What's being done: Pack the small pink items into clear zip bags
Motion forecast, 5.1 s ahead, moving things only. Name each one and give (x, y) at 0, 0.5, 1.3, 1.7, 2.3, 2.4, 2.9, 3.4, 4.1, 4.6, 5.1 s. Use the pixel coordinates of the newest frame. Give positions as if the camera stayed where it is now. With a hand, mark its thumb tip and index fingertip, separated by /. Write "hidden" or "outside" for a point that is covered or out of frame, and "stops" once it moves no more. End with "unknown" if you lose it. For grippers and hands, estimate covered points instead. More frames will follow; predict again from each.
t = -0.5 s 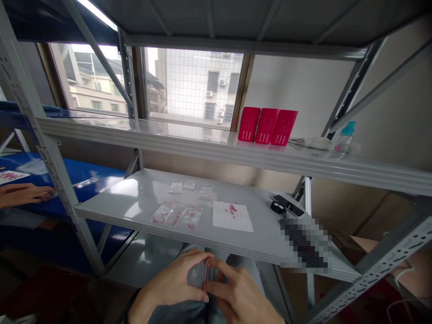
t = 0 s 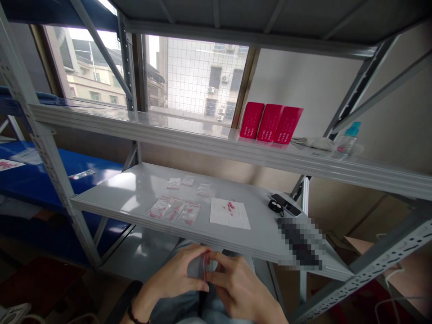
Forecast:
clear zip bag: (200, 268) (220, 210) (219, 208) (220, 210) (218, 210) (218, 210) (218, 210) (215, 208) (215, 209) (215, 209) (214, 214)
left hand: (207, 294)/(213, 253) (227, 218)/(227, 204) (225, 213)/(225, 202) (226, 214)/(226, 204) (225, 213)/(226, 205) (225, 213)/(226, 205) (225, 213)/(225, 204) (222, 208)/(223, 203) (222, 207)/(223, 203) (221, 208)/(223, 203) (218, 208)/(223, 211)
right hand: (220, 288)/(206, 289) (238, 206)/(233, 204) (234, 207)/(232, 208) (234, 207)/(232, 209) (234, 206)/(232, 209) (234, 206)/(232, 209) (224, 201)/(222, 203) (235, 211)/(232, 213) (234, 210)/(230, 213) (232, 208)/(230, 212) (221, 203)/(217, 206)

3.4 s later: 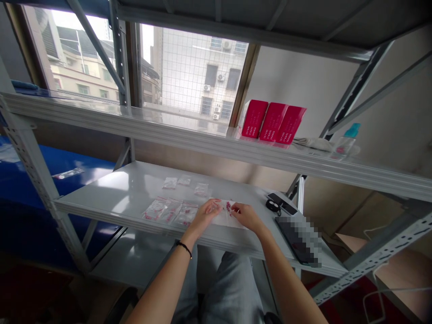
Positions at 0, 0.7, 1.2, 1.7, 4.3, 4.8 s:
clear zip bag: (213, 208) (214, 209) (214, 209) (213, 215) (172, 228) (185, 216)
left hand: (221, 208)/(222, 203) (221, 208)/(222, 203) (221, 208)/(222, 203) (218, 209)/(223, 211) (177, 209)/(175, 220) (191, 194)/(193, 192)
right hand: (233, 211)/(230, 213) (232, 210)/(228, 213) (230, 208)/(228, 211) (221, 204)/(216, 206) unknown

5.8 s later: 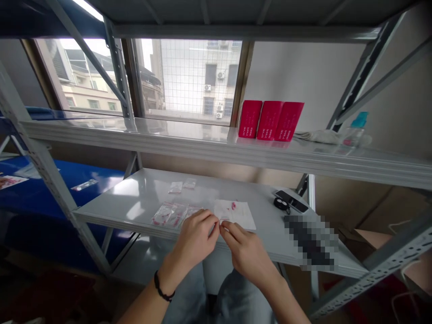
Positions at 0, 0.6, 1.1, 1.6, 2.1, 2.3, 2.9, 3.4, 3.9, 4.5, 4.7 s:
clear zip bag: hidden (190, 280) (191, 205) (190, 207) (194, 219) (194, 219) (194, 219) hidden hidden hidden hidden
clear zip bag: (219, 225) (231, 248) (246, 246) (248, 245) (221, 249) (213, 260) (210, 260) (220, 211) (217, 211) stops
left hand: (218, 218)/(221, 225) (194, 290)/(194, 267) (191, 207)/(197, 202) (194, 203)/(195, 204) (209, 251)/(217, 227) (225, 290)/(227, 242) (222, 283)/(224, 244) (225, 211)/(226, 202) (224, 206)/(225, 201) (222, 206)/(224, 203) (219, 204)/(224, 202)
right hand: (236, 240)/(217, 228) (245, 262)/(239, 260) (261, 260)/(258, 260) (263, 257)/(260, 258) (238, 264)/(229, 262) (232, 273)/(219, 276) (226, 277)/(218, 281) (236, 197)/(238, 199) (235, 191)/(233, 192) (233, 199)/(229, 199) (231, 208)/(228, 210)

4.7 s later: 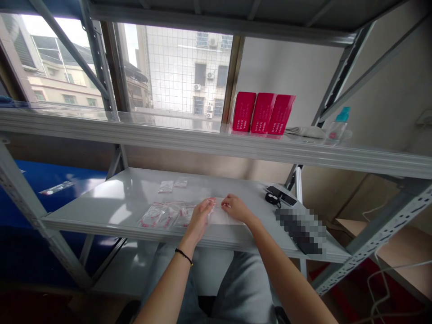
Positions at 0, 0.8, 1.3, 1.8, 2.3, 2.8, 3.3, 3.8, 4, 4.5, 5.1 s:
clear zip bag: (209, 210) (209, 211) (209, 212) (209, 211) (208, 211) (210, 212) (209, 212) (210, 214) (209, 221) (212, 271) (209, 268)
left hand: (212, 201)/(217, 200) (215, 202)/(218, 201) (214, 203)/(218, 201) (213, 202)/(217, 200) (215, 203)/(217, 201) (215, 203)/(218, 201) (212, 201)/(217, 200) (211, 203)/(217, 207) (208, 209)/(218, 208) (212, 251)/(216, 253) (205, 248)/(207, 260)
right hand: (224, 206)/(221, 208) (229, 196)/(223, 196) (228, 204)/(226, 206) (226, 203)/(226, 205) (223, 203)/(227, 203) (222, 205)/(226, 204) (225, 195)/(223, 198) (214, 201)/(209, 205) (221, 206)/(212, 206) (225, 252)/(224, 259) (219, 250)/(220, 260)

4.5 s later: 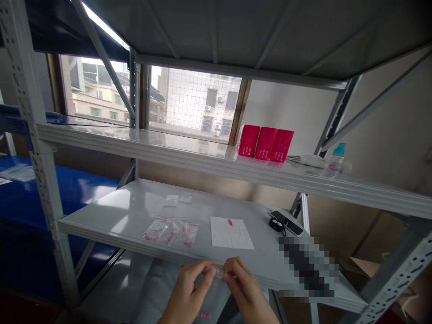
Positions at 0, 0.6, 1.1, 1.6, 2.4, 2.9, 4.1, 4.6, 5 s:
clear zip bag: (211, 294) (209, 290) (210, 290) (210, 297) (155, 229) stops
clear zip bag: (171, 201) (171, 201) (171, 201) (171, 201) (171, 201) (170, 201) (201, 313) (205, 319) (215, 234)
left hand: (213, 273)/(216, 277) (206, 268)/(207, 283) (205, 268)/(206, 280) (209, 276)/(210, 288) (159, 213)/(158, 217) (172, 204)/(169, 204) outside/(210, 301) outside/(219, 295) (223, 239)/(223, 225)
right hand: (225, 276)/(223, 285) (219, 273)/(220, 285) (222, 272)/(221, 285) (214, 282)/(211, 293) (297, 291)/(300, 298) (284, 286)/(284, 289) outside outside (242, 225)/(235, 221)

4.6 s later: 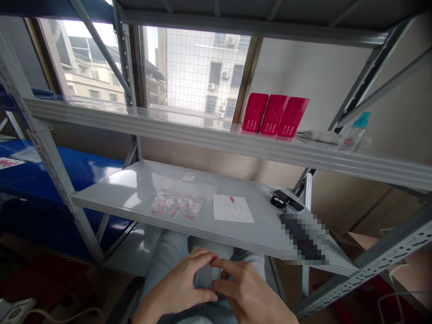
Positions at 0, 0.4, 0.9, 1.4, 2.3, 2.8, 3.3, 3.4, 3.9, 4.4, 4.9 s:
clear zip bag: (206, 276) (215, 207) (212, 203) (211, 203) (209, 203) (208, 203) (212, 204) stops
small pink items: (232, 199) (232, 199) (232, 199) (233, 199) (230, 199) (230, 186) (224, 188) (229, 195) stops
left hand: (212, 304)/(220, 258) (224, 213)/(225, 201) (220, 197)/(222, 193) stops
right hand: (225, 297)/(214, 300) (243, 201)/(237, 198) (237, 199)/(235, 200) (233, 199)/(234, 202) (233, 200)/(231, 201) (232, 188)/(230, 188) (228, 191)/(223, 191) (231, 195)/(227, 196) (230, 193)/(227, 195) (235, 195)/(232, 196) (234, 196)/(232, 198)

